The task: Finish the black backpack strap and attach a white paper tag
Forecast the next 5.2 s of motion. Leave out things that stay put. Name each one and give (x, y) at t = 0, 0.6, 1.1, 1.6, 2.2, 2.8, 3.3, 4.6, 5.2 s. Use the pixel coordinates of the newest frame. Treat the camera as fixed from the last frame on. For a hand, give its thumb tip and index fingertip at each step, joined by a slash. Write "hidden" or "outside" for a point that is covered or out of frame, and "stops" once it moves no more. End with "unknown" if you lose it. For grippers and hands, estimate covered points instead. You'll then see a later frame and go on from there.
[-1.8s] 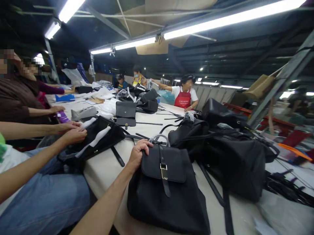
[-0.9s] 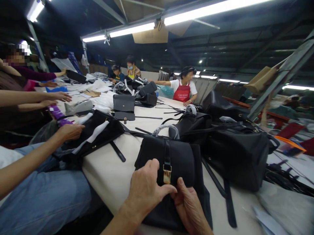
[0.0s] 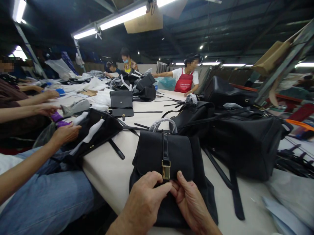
black backpack with gold buckle: (169, 175) (169, 175) (168, 176) (167, 174) (172, 176) (170, 178) (175, 168) (177, 172) (181, 180)
left hand: (163, 190)/(173, 190) (163, 188)/(173, 185) (162, 189)/(170, 190) (160, 179)/(164, 184) (149, 184)/(143, 200) (160, 131)/(157, 131) (161, 136)/(160, 134) (163, 138)/(162, 135) (171, 132)/(175, 132)
right hand: (177, 171)/(172, 173) (177, 171)/(173, 175) (176, 172)/(173, 177) (173, 174)/(169, 180) (173, 177)/(171, 184) (214, 192)/(213, 204) (268, 152)/(273, 156) (296, 152)/(298, 153) outside

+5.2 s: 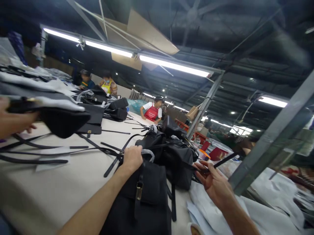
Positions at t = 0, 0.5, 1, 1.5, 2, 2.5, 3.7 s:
black backpack with gold buckle: (140, 197) (132, 211) (135, 215) (131, 219) (137, 213) stops
black leather strap charm with gold emblem: (202, 170) (156, 186) (159, 177) (157, 173) (150, 173) (154, 176) (145, 169)
left hand: (139, 154)/(142, 154) (155, 153)/(153, 160) (152, 154)/(150, 166) (157, 158)/(159, 163) (152, 169)/(149, 169) (154, 179)/(154, 180) (144, 170)/(145, 169)
right hand: (206, 161)/(201, 162) (160, 196)/(161, 192) (161, 178)/(164, 182) (167, 179)/(161, 175) (148, 204)/(144, 191) (153, 189)/(152, 187) (156, 189)/(147, 198)

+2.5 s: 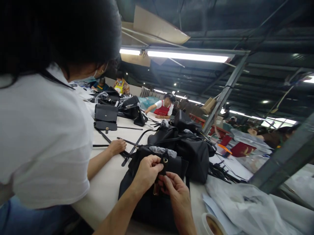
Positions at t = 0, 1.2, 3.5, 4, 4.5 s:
black leather strap charm with gold emblem: (164, 164) (156, 158) (156, 173) (156, 179) (155, 181)
left hand: (164, 167)/(165, 168) (154, 158)/(156, 158) (156, 181)/(157, 179) (157, 189)/(160, 179) (155, 193)/(162, 180)
right hand: (164, 175)/(163, 175) (166, 175)/(158, 183) unknown

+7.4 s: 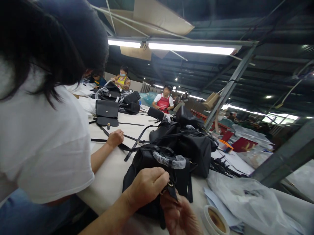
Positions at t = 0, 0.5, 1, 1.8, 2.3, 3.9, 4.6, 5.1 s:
black leather strap charm with gold emblem: (170, 188) (160, 195) (159, 208) (166, 202) (165, 198) (160, 194) (157, 208) (156, 206)
white paper sheet: hidden hidden hidden hidden hidden (222, 198) (165, 204) (164, 204)
left hand: (166, 180)/(168, 183) (162, 170)/(165, 175) (171, 175)/(173, 182) (177, 181)/(173, 186) (174, 179)/(174, 189) (169, 179)/(165, 183) (163, 190)/(160, 198) (162, 191)/(160, 198)
right hand: (177, 195)/(173, 190) (161, 203)/(163, 199) (153, 214)/(153, 220) (187, 224)/(183, 221) (222, 210)/(218, 209) (224, 191)/(222, 198) (169, 205)/(164, 198) (169, 203)/(163, 201)

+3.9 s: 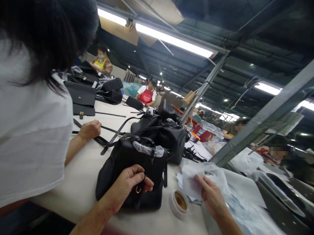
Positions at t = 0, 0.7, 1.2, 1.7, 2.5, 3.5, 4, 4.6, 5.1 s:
black leather strap charm with gold emblem: (138, 189) (134, 205) (133, 203) (131, 202) (137, 193) (135, 187) (138, 187) (140, 195) (154, 190)
white paper sheet: (192, 183) (142, 198) (141, 198) (137, 200) (140, 195) (138, 187) (138, 191) (139, 195) (154, 185)
left hand: (148, 172)/(144, 176) (141, 185)/(138, 194) (140, 186)/(137, 193) (136, 189)/(135, 195) (142, 194)/(136, 188) (134, 189)/(134, 192) (123, 210)/(124, 199) (134, 186)/(133, 192) (155, 177)/(155, 178)
right hand: (194, 177)/(192, 182) (146, 198)/(142, 190) (147, 196)/(141, 194) (139, 184)/(138, 183) (145, 172)/(143, 166) (144, 168)/(143, 162) (142, 172)/(144, 160) (140, 174)/(143, 162) (165, 198)/(154, 191)

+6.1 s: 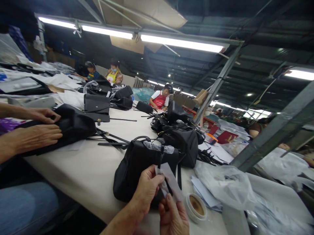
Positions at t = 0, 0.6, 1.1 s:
white paper sheet: (168, 182) (164, 182) (152, 181)
left hand: (166, 177)/(162, 177) (166, 178)/(165, 175) (157, 181)/(156, 174)
right hand: (164, 197)/(168, 192) (158, 199)/(159, 190) (166, 189)/(170, 175)

